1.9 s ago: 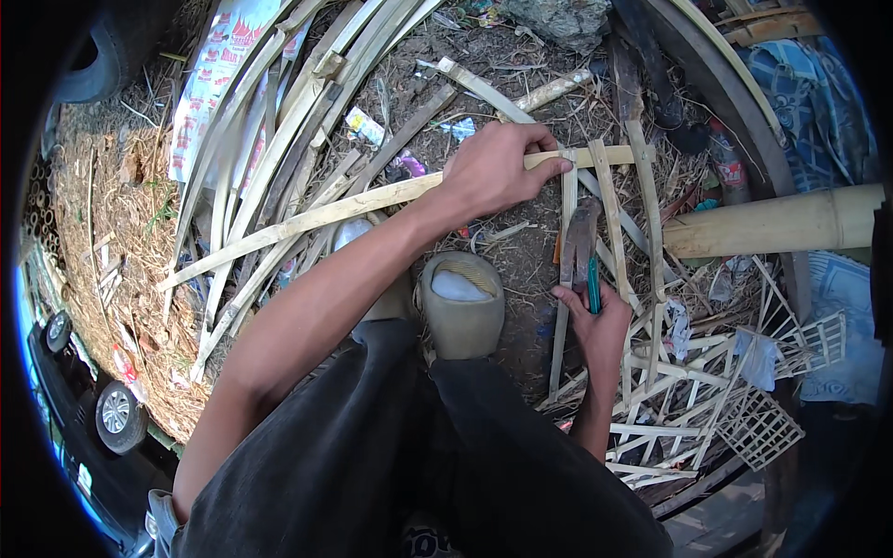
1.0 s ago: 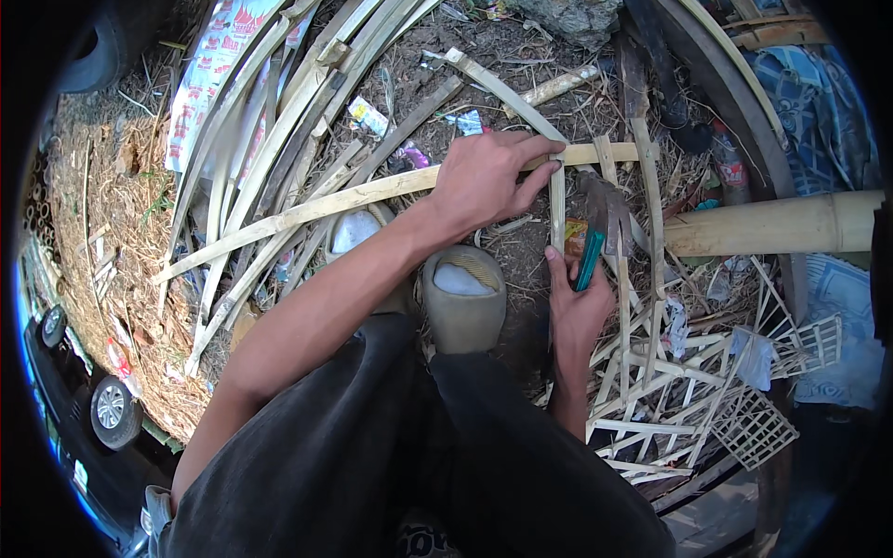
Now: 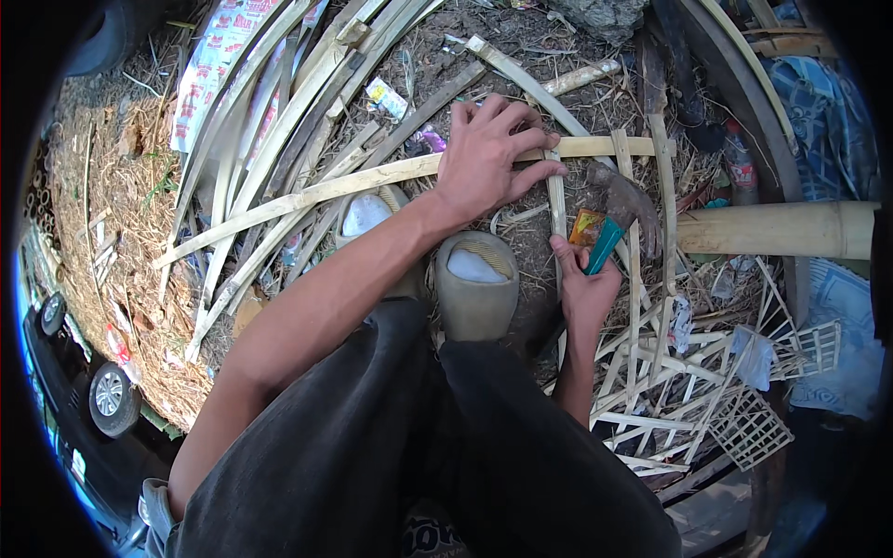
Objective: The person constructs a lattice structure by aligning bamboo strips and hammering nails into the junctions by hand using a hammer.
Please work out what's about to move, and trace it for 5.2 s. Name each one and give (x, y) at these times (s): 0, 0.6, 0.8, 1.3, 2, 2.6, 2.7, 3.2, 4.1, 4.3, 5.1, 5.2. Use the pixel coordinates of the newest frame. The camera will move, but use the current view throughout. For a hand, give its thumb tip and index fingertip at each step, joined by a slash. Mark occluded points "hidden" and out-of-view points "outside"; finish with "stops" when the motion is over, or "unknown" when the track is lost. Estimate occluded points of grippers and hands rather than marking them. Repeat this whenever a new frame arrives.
claw hammer with green handle: (608, 237) (636, 263) (700, 264) (673, 270) (693, 316) (608, 239) (614, 239) (613, 230) (615, 238) (604, 284) (593, 303) (590, 296)
long bamboo strip with two crosspieces: (405, 170) (405, 172) (414, 169) (416, 194) (411, 207) (417, 201) (420, 200) (423, 200) (418, 203) stops
short bamboo strip: (560, 248) (561, 264) (565, 269) (568, 291) (555, 299) (557, 277) (561, 277) (558, 276) (545, 287) stops
left hand: (558, 172)/(548, 138) (561, 178)/(547, 152) (569, 182)/(553, 154) (579, 217)/(570, 190) (560, 230)/(551, 200) (563, 211)/(564, 187) (564, 211)/(567, 188) (563, 208)/(568, 184) (560, 228)/(562, 196) stops
right hand: (556, 239)/(575, 268) (600, 255)/(607, 282) (658, 250)/(662, 274) (642, 278)/(652, 306) (678, 301)/(664, 310) (569, 235)/(575, 241) (566, 236)/(573, 243) (564, 233)/(567, 248) (594, 248)/(580, 259) (598, 293)/(566, 303) (583, 311)/(558, 321) (577, 307)/(556, 320)

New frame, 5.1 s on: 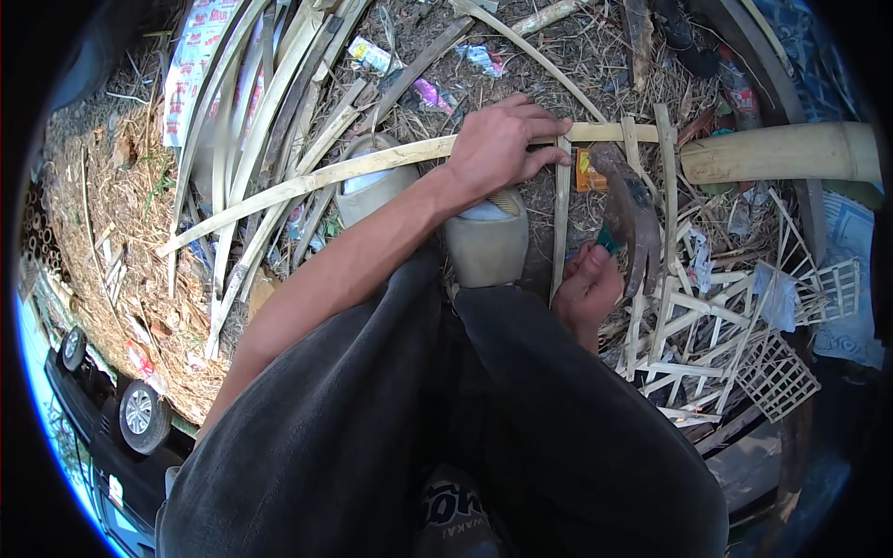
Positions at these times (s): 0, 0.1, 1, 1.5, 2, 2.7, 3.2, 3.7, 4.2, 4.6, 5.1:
claw hammer with green handle: (610, 237) (605, 231) (598, 220) (596, 214) (614, 205) (627, 229) (627, 220) (600, 204) (634, 160) (608, 121) (575, 63)
long bamboo strip with two crosspieces: (413, 152) (411, 152) (414, 151) (420, 151) (420, 149) (415, 151) (415, 150) (414, 147) (415, 151) (394, 125) (385, 98)
short bamboo strip: (561, 226) (561, 225) (563, 221) (560, 224) (564, 220) (559, 220) (562, 217) (560, 213) (559, 215) (566, 204) (562, 173)
left hand: (566, 158)/(565, 125) (564, 160)/(565, 126) (563, 163)/(569, 124) (569, 157)/(530, 129) (579, 163)/(513, 144) (573, 163)/(528, 148) (572, 162)/(529, 142) (575, 158)/(525, 144) (568, 155)/(527, 138) (564, 130)/(519, 109) (528, 84)/(490, 68)
right hand: (601, 245)/(575, 260) (594, 242)/(573, 259) (576, 222)/(567, 242) (562, 207)/(570, 215) (564, 200)/(576, 218) (627, 233)/(596, 252) (614, 216)/(584, 239) (601, 228)/(580, 233) (575, 148)/(588, 157) (594, 115)/(596, 105) (578, 73)/(584, 63)

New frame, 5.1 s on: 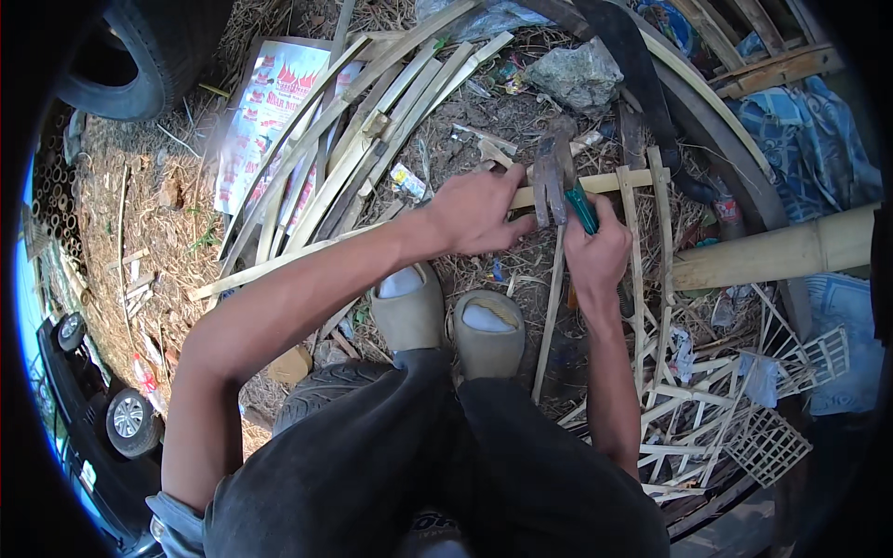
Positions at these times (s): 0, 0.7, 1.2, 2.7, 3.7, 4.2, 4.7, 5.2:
claw hammer with green handle: (576, 199) (643, 231) (593, 258) (601, 219) (618, 251) (578, 240) (591, 248) (609, 239)
long bamboo strip with two crosspieces: (419, 220) (485, 194) (435, 272) (418, 216) (421, 222) (428, 212) (435, 222) (446, 220)
short bamboo strip: (555, 296) (590, 300) (548, 325) (563, 304) (565, 317) (553, 320) (552, 322) (560, 325)
left hand: (535, 222)/(506, 199) (533, 206)/(498, 194) (467, 285)/(441, 267) (314, 505)/(317, 504) (240, 403)/(240, 402) (527, 232)/(535, 202) (536, 252)/(525, 230) (568, 291)/(548, 287)
right hand: (577, 209)/(584, 199) (624, 228)/(630, 226) (570, 262)/(572, 268) (584, 225)/(591, 236) (593, 260)/(592, 276) (567, 245)/(575, 267) (569, 247)/(570, 267) (586, 241)/(584, 256)

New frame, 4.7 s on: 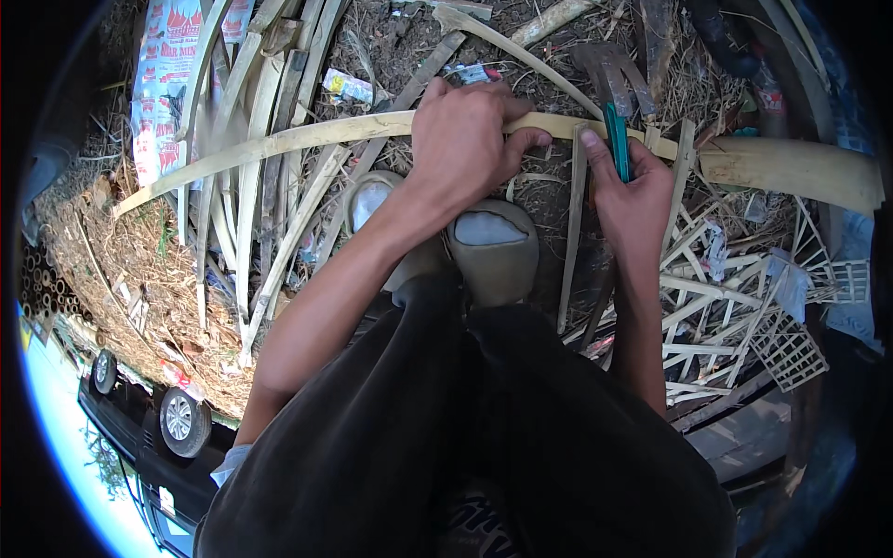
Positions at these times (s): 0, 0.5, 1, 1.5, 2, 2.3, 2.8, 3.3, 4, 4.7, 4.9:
claw hammer with green handle: (615, 133) (638, 121) (685, 155) (673, 215) (659, 200) (648, 198) (657, 216) (664, 234) (616, 192) (620, 198) (616, 192)
short bamboo strip: (575, 230) (584, 232) (570, 226) (577, 198) (576, 241) (564, 238) (569, 231) (571, 222) (560, 218) stops
left hand: (544, 142)/(523, 114) (590, 189)/(564, 183) (570, 157)/(565, 171) (583, 67)/(567, 95) (581, 170)/(567, 179) (573, 165)/(567, 179) (579, 165)/(576, 183) (582, 161)/(580, 180) (569, 145)/(572, 166) (563, 153)/(565, 182) (565, 153)/(566, 192)
right hand: (586, 133)/(590, 156) (608, 123)/(606, 142) (681, 166)/(642, 189) (666, 219)/(644, 252) (658, 208)/(634, 245) (644, 211)/(621, 232) (632, 218)/(618, 216) (634, 236)/(627, 217) (615, 192)/(600, 201) (617, 215)/(613, 205) (606, 199)/(603, 198)

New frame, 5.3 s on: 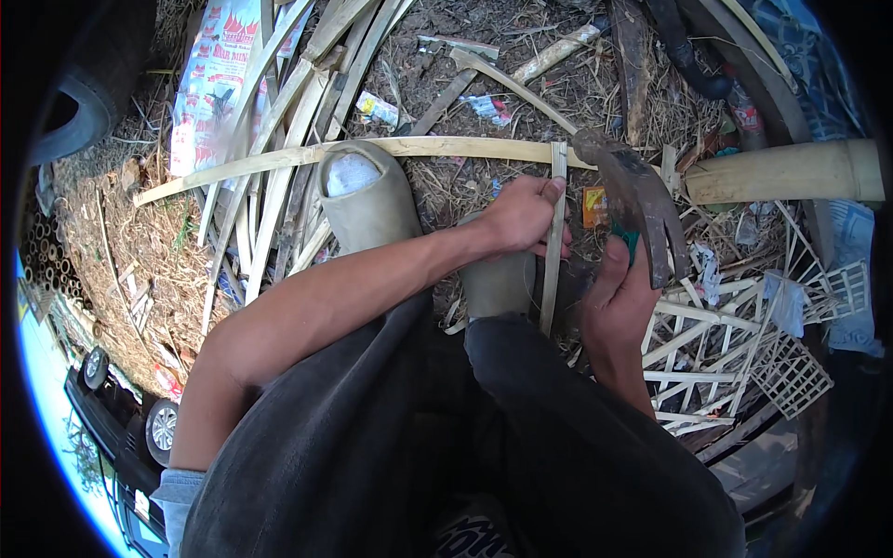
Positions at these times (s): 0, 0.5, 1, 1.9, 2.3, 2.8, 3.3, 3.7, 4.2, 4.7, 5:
claw hammer with green handle: (625, 237) (599, 242) (587, 235) (623, 234) (604, 167) (601, 180) (585, 172) (585, 165) (595, 157) (625, 186) (624, 222)
short bamboo strip: (555, 241) (544, 252) (539, 257) (550, 249) (551, 272) (562, 265) (557, 260) (554, 255) (556, 259) (561, 253) (566, 255)
left hand: (558, 182)/(563, 219) (552, 187)/(558, 217) (541, 182)/(549, 208) (555, 182)/(557, 215) (560, 220)/(560, 242) (573, 206)/(572, 231) (563, 193)/(569, 218) (564, 189)/(568, 216) (562, 166)/(558, 152) (567, 167)/(565, 154) (570, 165)/(568, 151)
right hand: (600, 230)/(597, 211) (588, 250)/(592, 245) (566, 238)/(574, 236) (614, 233)/(609, 243) (576, 177)/(588, 176) (574, 186)/(579, 182) (567, 174)/(576, 181) (567, 165)/(573, 171) (571, 159)/(578, 163) (618, 199)/(600, 209) (619, 232)/(606, 242)

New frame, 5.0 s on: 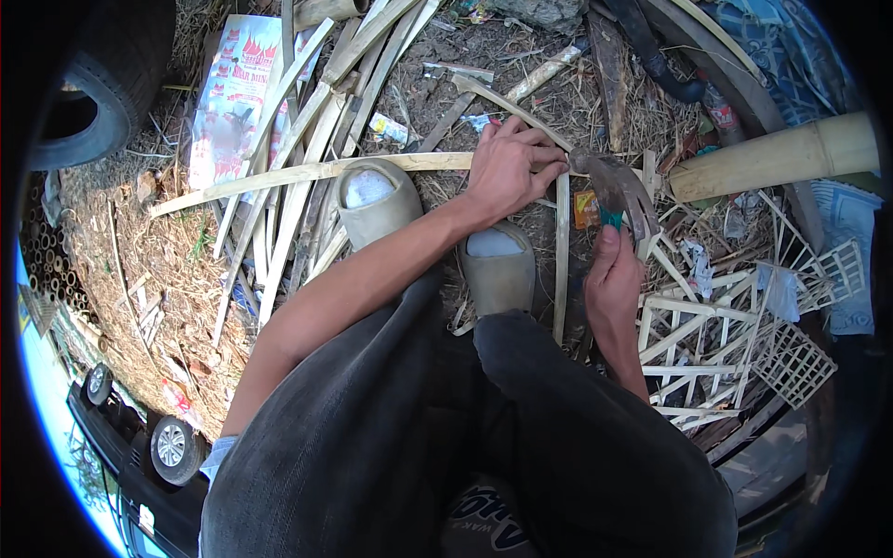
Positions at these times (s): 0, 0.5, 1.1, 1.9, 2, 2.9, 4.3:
claw hammer with green handle: (611, 216) (614, 212) (623, 220) (640, 208) (642, 227) (623, 216) (622, 196)
right hand: (607, 224)/(597, 236) (595, 221)/(593, 224) (596, 225)/(589, 237) (625, 229)/(619, 236) (631, 238)/(622, 238) (608, 234)/(605, 236) (616, 216)/(605, 230)

